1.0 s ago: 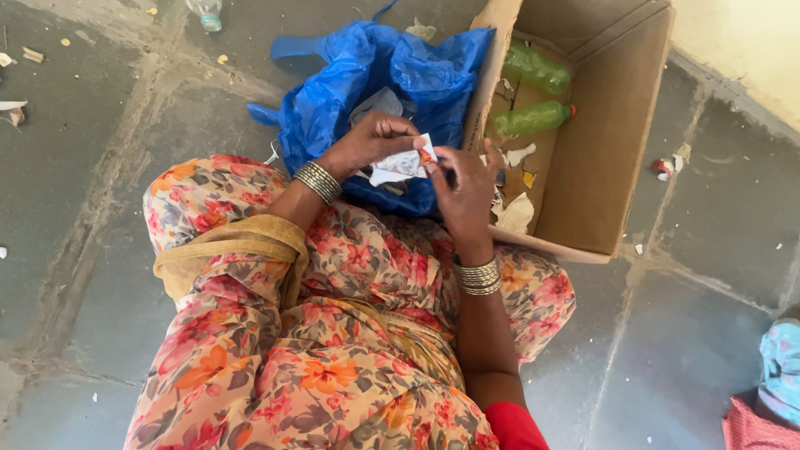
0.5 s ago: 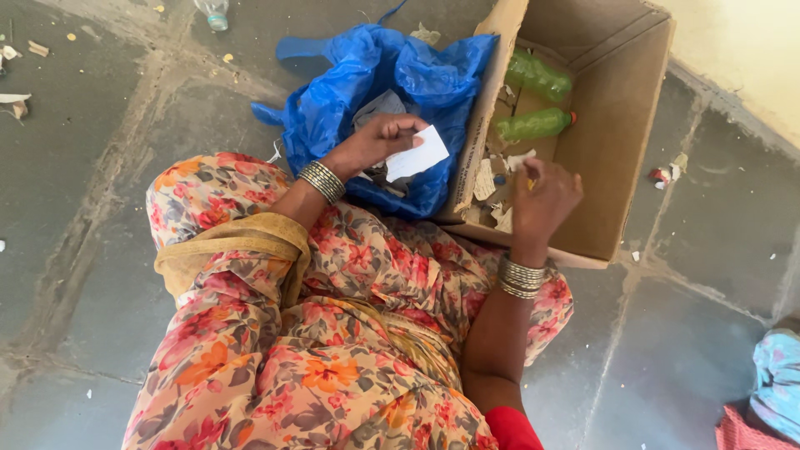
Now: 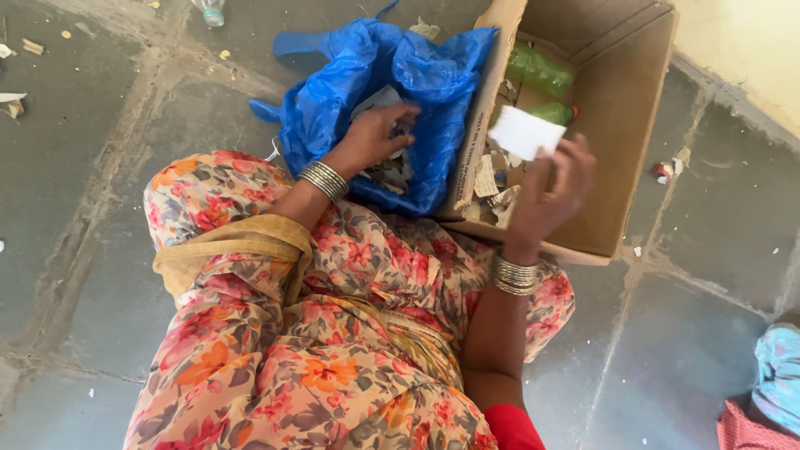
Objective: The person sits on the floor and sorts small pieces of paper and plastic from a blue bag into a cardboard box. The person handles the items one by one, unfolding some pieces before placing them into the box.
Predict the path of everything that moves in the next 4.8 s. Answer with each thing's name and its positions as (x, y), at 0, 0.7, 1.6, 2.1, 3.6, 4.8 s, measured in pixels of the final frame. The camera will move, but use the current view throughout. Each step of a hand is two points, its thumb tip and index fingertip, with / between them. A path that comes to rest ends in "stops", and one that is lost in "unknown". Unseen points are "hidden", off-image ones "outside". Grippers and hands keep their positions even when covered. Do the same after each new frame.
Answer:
crumpled beige paper scrap: hidden hidden (431, 163) (480, 139) hidden hidden
left hand: (414, 149)/(421, 117) (374, 142)/(373, 146) (425, 148)/(429, 148) (411, 121)/(412, 123) (391, 193)/(399, 173) (423, 144)/(428, 142)
right hand: (538, 152)/(540, 155) (536, 163)/(549, 157) (449, 163)/(453, 149) (502, 149)/(509, 140) (528, 165)/(538, 150) (465, 156)/(469, 145)

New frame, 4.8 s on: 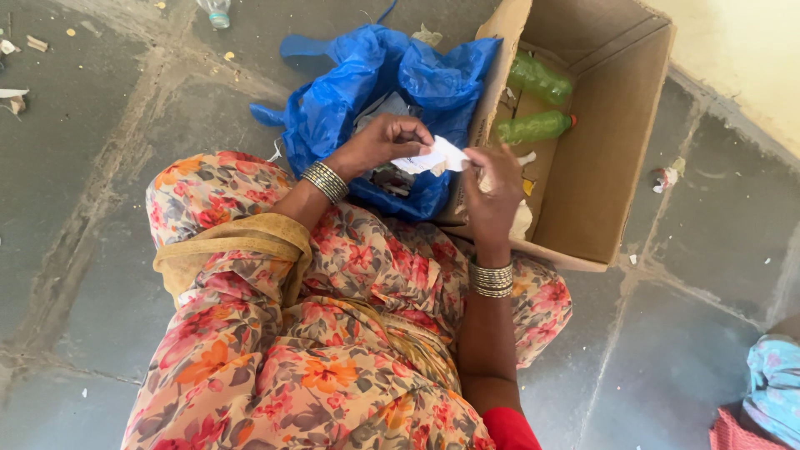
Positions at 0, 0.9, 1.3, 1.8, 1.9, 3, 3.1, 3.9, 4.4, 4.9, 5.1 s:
long white torn paper: (432, 157) (481, 148) hidden hidden hidden hidden hidden hidden hidden hidden hidden
small crumpled white scrap: hidden (432, 158) (414, 156) (457, 156) (496, 153) hidden hidden hidden hidden hidden hidden
thin white and orange wrapper strip: hidden hidden hidden hidden hidden (427, 132) (454, 134) hidden hidden hidden hidden
small white folded paper: hidden hidden hidden hidden hidden (414, 153) (423, 164) (427, 171) (423, 171) (503, 168) hidden
left hand: (426, 149)/(430, 147) (426, 155)/(431, 151) (422, 124)/(437, 131) (417, 122)/(428, 121) (412, 127)/(414, 115) (415, 143)/(421, 135) (421, 150)/(429, 141) (426, 170)/(447, 143) (425, 166)/(445, 141) (400, 156)/(411, 113) (384, 183)/(402, 156)
right hand: (466, 161)/(471, 150) (510, 164)/(513, 168) (488, 163)/(502, 157) (463, 160)/(465, 159) (497, 157)/(500, 157) (487, 163)/(494, 150) (470, 165)/(481, 145) (486, 163)/(495, 165) (429, 177)/(446, 174) (516, 164)/(531, 164) (489, 167)/(510, 153)

